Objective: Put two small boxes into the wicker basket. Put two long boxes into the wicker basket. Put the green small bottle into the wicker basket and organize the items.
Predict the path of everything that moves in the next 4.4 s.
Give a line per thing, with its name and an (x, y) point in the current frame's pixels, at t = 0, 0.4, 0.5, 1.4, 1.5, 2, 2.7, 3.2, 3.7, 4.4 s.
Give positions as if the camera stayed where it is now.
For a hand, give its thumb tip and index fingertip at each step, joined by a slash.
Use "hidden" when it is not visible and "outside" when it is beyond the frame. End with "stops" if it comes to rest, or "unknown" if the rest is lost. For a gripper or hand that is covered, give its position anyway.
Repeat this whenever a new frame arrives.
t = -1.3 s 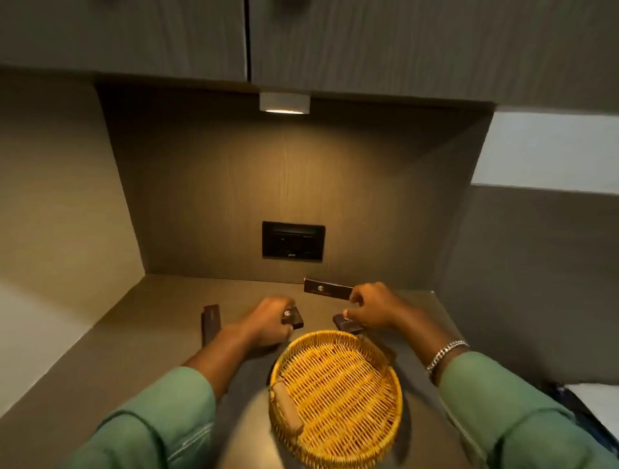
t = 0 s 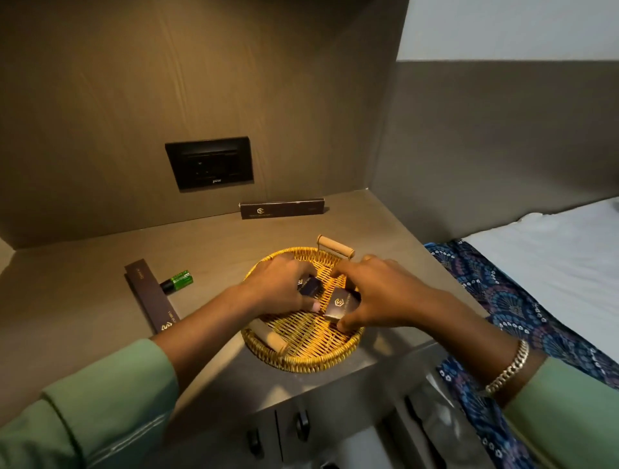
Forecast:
long dark brown box: (152, 295) (152, 295) (152, 295) (176, 276) (195, 241) (284, 299) (281, 314) stops
long dark brown box: (281, 208) (281, 208) (281, 208) (272, 211) (271, 211) (294, 222) (295, 251) (308, 261) stops
small green bottle with black cap: (177, 282) (177, 282) (177, 282) (177, 282) (177, 282) (179, 281) (181, 279) (249, 236) (284, 275) (274, 275)
round wicker basket with wooden handles: (303, 311) (303, 311) (303, 311) (303, 311) (303, 311) (303, 311) (303, 311) (303, 311) (303, 311) (282, 316)
left hand: (320, 306)/(317, 272) (309, 306)/(316, 265) (302, 277)/(298, 240) (146, 223)/(132, 225) (158, 195)/(142, 195) (247, 254)/(224, 246) (188, 290)/(185, 265) (257, 246)/(258, 230) (287, 278)/(294, 262) (224, 319)/(213, 303)
right hand: (334, 327)/(328, 275) (326, 326)/(318, 270) (318, 294)/(313, 250) (291, 222)/(289, 208) (288, 219)/(283, 202) (301, 243)/(284, 197) (297, 263)/(296, 237) (326, 254)/(322, 236) (330, 256)/(325, 234) (324, 253)/(322, 251)

